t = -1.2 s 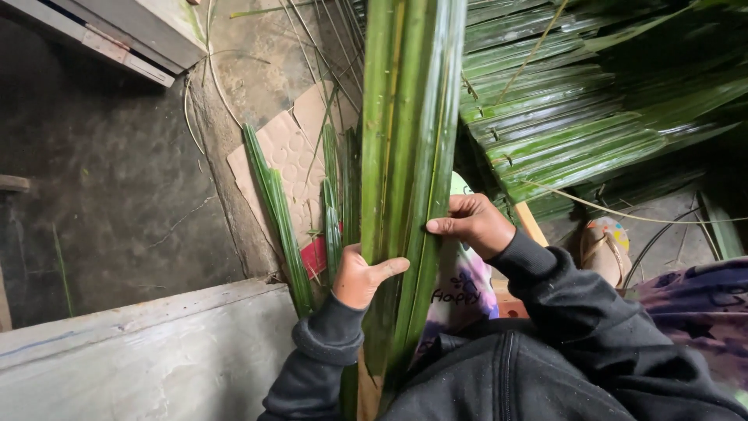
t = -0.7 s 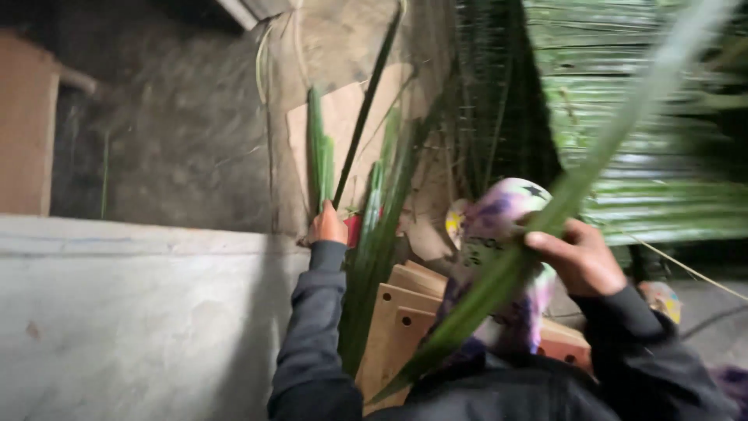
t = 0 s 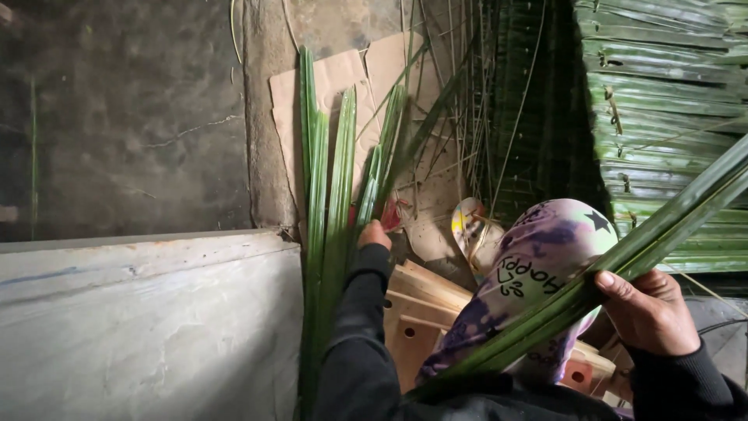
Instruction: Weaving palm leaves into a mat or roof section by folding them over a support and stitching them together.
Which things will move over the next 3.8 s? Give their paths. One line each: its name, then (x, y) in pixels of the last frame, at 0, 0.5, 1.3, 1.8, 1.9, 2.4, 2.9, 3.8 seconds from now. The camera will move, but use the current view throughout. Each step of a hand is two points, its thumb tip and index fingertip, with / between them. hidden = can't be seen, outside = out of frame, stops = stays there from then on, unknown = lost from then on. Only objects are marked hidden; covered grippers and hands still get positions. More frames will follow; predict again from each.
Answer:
long green palm leaf bunch: (608, 271) (599, 277) (578, 218) (523, 248) (528, 239) (550, 225) (546, 217) (558, 242)
dark green palm leaf: (380, 205) (391, 189) (566, 228) (508, 242) hidden hidden hidden hidden
left hand: (380, 234)/(378, 225) (378, 224)/(374, 209) (486, 324)/(467, 286) (438, 330)/(424, 317) (447, 327)/(433, 315) (459, 314)/(448, 305) (452, 306)/(441, 296) (476, 324)/(456, 305)
right hand: (608, 281)/(602, 271) (616, 278)/(596, 261) (557, 237)/(560, 252) (555, 237)/(597, 189) (552, 236)/(565, 195) (558, 238)/(554, 210) (556, 244)/(549, 216) (587, 239)/(594, 236)

